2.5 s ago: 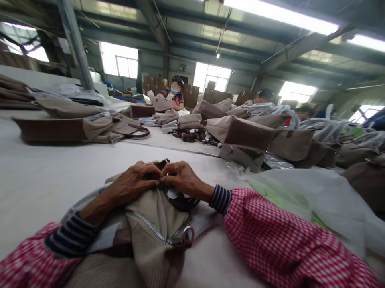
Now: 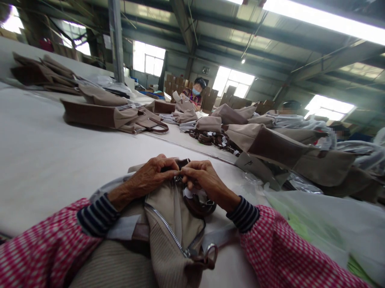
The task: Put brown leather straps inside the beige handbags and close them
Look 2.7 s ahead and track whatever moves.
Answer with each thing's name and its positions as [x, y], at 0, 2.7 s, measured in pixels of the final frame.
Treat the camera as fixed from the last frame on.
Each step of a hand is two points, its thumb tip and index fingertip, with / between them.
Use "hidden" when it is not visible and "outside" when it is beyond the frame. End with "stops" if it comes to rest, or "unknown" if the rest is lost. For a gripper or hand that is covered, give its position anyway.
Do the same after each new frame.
right hand: [181, 169]/[183, 178] [203, 220]/[208, 213]

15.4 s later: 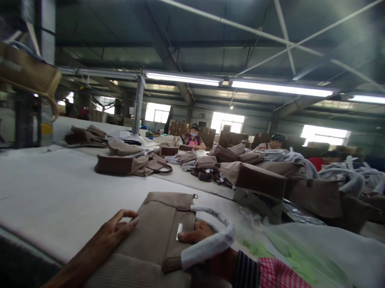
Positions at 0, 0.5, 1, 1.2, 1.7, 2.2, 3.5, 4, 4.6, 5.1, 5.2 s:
beige handbag with one bare brown handle: [152, 164] [152, 164] [152, 164] [152, 164] [148, 172] [147, 224] [170, 226] [159, 230] [156, 234] [167, 246] [170, 245]
beige handbag with white-wrapped handles: [122, 165] [122, 165] [122, 165] [122, 165] [122, 165] [106, 173] [120, 177] stops
left hand: [136, 217]/[136, 220] [137, 196]/[135, 200] [137, 202]/[138, 205] [138, 203]/[139, 205] [134, 196]/[137, 191] [126, 192]/[131, 191] [210, 229]/[207, 227] [178, 196]/[173, 199] [184, 216]/[192, 222] unknown

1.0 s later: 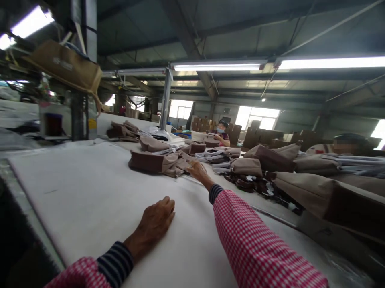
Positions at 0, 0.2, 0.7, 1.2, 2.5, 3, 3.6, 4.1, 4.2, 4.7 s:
beige handbag with one bare brown handle: [180, 164] [180, 164] [179, 172] [191, 263] [230, 280] [210, 276] [206, 283] outside outside outside
beige handbag with white-wrapped handles: [153, 163] [153, 163] [153, 163] [138, 171] [145, 176] stops
left hand: [171, 211]/[172, 215] [171, 212]/[173, 216] [168, 204]/[171, 197] [159, 197]/[164, 195] outside [238, 228]/[225, 228] [245, 259]/[258, 273] unknown
right hand: [181, 167]/[184, 161] [167, 175]/[172, 162] [176, 185]/[174, 184] outside outside outside outside outside outside [259, 277]/[252, 272]

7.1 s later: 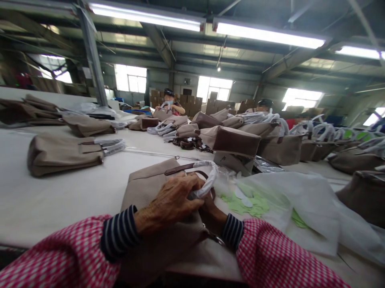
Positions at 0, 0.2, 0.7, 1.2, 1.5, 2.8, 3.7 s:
beige handbag with one bare brown handle: [162, 216] [164, 211] [160, 213] [162, 221] [156, 224] [167, 215] [157, 226]
left hand: [198, 198]/[200, 193] [164, 186]/[157, 187] [140, 192]/[138, 167] unknown
right hand: [185, 183]/[183, 183] [191, 189]/[189, 187] [177, 195]/[173, 183] [178, 200]/[180, 198] [177, 202]/[181, 199] [180, 201]/[183, 201] [179, 179]/[178, 179]

